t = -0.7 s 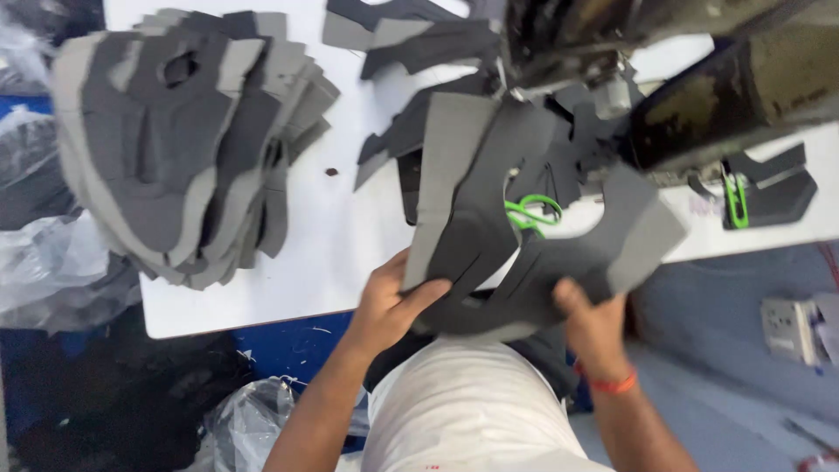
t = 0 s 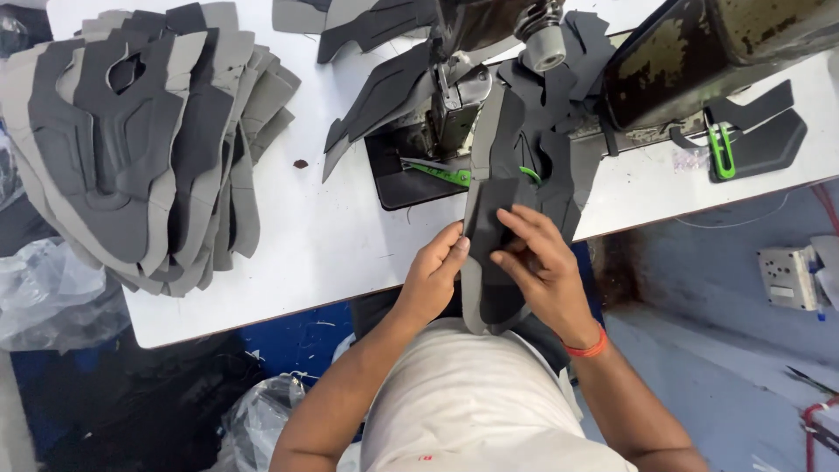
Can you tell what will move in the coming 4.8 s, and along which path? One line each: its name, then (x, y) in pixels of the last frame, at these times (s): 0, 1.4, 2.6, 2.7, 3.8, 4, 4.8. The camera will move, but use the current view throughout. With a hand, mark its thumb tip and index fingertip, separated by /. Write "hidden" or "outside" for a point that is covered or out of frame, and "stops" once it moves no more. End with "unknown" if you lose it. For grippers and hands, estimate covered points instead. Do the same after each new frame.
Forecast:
black and grey shoe upper: (501, 216) (498, 216) (461, 220) (462, 217) (459, 210) (459, 211) (451, 219)
left hand: (467, 242)/(478, 231) (464, 279)/(462, 254) (447, 270)/(442, 261) (448, 270)/(440, 257) (437, 261)/(423, 239) stops
right hand: (498, 259)/(501, 215) (518, 235)/(526, 207) (532, 261)/(533, 217) (519, 271)/(530, 218) (512, 269)/(526, 222) (512, 269)/(527, 220) (525, 243)/(559, 192)

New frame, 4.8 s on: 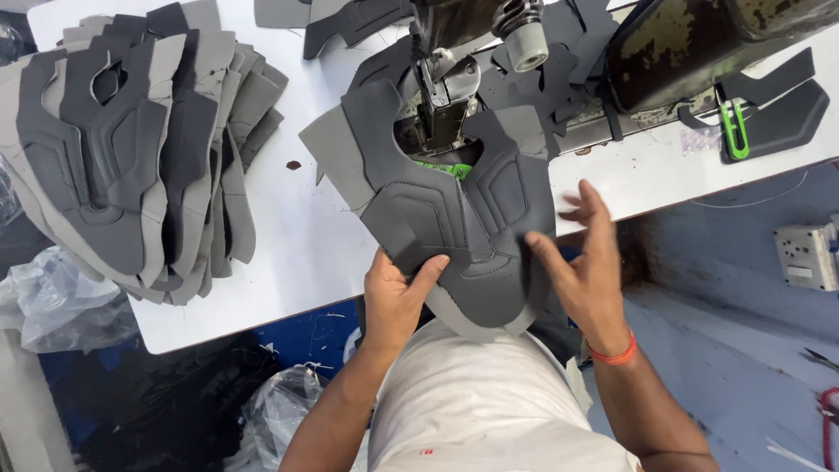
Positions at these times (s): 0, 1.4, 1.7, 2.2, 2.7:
black and grey shoe upper: (454, 216) (498, 218) stops
left hand: (442, 261)/(427, 238) (475, 260)/(458, 245) (488, 246)/(466, 231) (486, 244)/(472, 225) (477, 232)/(467, 233)
right hand: (531, 239)/(566, 184) (523, 283)/(536, 233) (534, 282)/(551, 232) stops

